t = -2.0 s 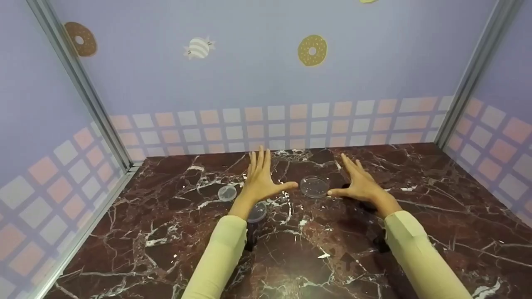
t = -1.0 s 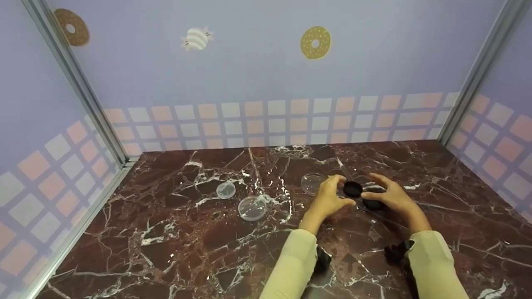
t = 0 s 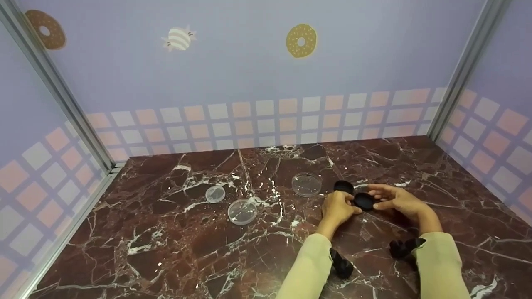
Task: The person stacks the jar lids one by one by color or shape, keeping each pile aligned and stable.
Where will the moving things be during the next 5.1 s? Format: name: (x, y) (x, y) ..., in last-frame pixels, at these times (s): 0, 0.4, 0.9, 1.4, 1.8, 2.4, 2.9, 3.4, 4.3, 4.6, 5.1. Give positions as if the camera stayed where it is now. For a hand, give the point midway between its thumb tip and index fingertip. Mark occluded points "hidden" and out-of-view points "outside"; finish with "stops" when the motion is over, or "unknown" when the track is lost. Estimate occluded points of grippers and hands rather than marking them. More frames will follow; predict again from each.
black jar lid: (363, 201) (363, 201) (364, 204) (365, 188) (355, 171) (338, 187) (327, 203) (324, 212) (323, 221) (323, 222) (326, 227)
left hand: (354, 200) (353, 200) (353, 199) (354, 186) (343, 170) (325, 184) (315, 202) (312, 210) (311, 220) (311, 220) (314, 224)
right hand: (367, 192) (369, 192) (365, 198) (367, 181) (357, 164) (341, 182) (328, 198) (326, 207) (326, 218) (326, 218) (330, 222)

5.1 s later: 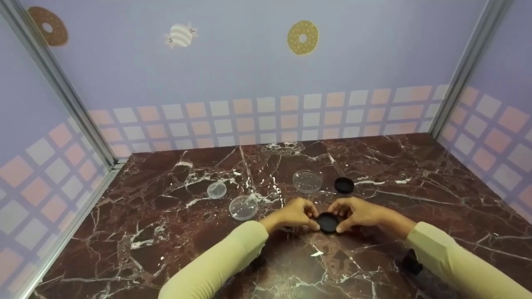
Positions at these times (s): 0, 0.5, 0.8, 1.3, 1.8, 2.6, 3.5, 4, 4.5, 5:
black jar lid: (344, 185) (344, 185) (344, 185) (344, 185) (343, 186) (344, 184) (334, 192) (330, 200) (329, 211) (328, 218)
left hand: (315, 220) (313, 212) (323, 185) (335, 179) (332, 186) (334, 183) (323, 194) (319, 201) (316, 211) (315, 218)
right hand: (330, 218) (333, 208) (350, 186) (352, 181) (345, 183) (347, 181) (337, 190) (332, 198) (331, 209) (331, 216)

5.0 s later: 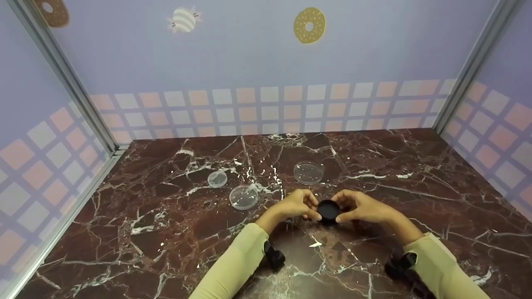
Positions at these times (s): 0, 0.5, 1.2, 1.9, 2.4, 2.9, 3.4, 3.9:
large clear lid: (308, 173) (308, 173) (308, 173) (308, 173) (308, 173) (309, 173) (308, 170) (300, 159)
left hand: (316, 209) (316, 211) (315, 211) (289, 165) (295, 172) (298, 175) (297, 170) (289, 159)
right hand: (331, 208) (332, 210) (335, 208) (331, 168) (319, 170) (318, 171) (318, 167) (314, 160)

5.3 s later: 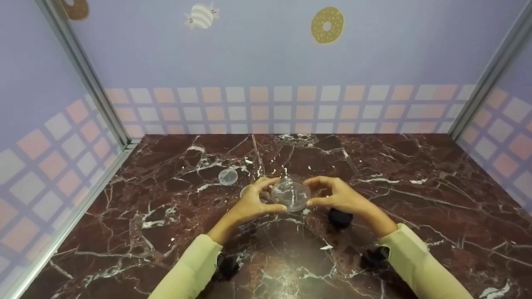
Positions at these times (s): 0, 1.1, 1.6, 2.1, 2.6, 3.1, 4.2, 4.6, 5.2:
large clear lid: (290, 194) (288, 208) (288, 214) (288, 217) stops
left hand: (281, 190) (279, 205) (279, 209) (279, 211) (278, 212) (278, 212) (250, 183) (240, 183) (237, 188)
right hand: (302, 191) (301, 204) (301, 208) (302, 210) (302, 209) (302, 209) (262, 179) (261, 186) (260, 189)

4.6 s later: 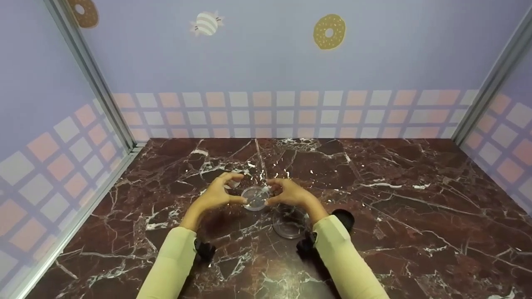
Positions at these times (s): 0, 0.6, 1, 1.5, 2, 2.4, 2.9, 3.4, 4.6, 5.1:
medium clear lid: (255, 198) (255, 198) (254, 198) (256, 197) (258, 192) (262, 184) (272, 179) (283, 190) (288, 215) (289, 218)
left hand: (243, 186) (239, 191) (241, 194) (243, 196) (245, 191) (250, 185) (259, 179) (269, 190) (274, 214) (275, 217)
right hand: (263, 190) (262, 193) (262, 194) (262, 193) (264, 188) (269, 180) (279, 176) (290, 187) (296, 210) (297, 212)

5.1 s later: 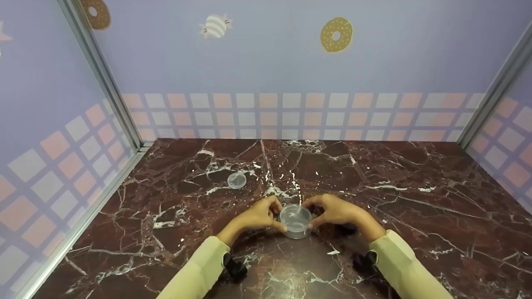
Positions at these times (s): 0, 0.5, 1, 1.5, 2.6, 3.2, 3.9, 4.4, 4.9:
left hand: (281, 218) (282, 218) (281, 218) (282, 218) (245, 174) (219, 166) (222, 176) (228, 181) (228, 179)
right hand: (303, 213) (304, 214) (304, 214) (304, 213) (267, 173) (246, 166) (245, 175) (239, 180) (236, 179)

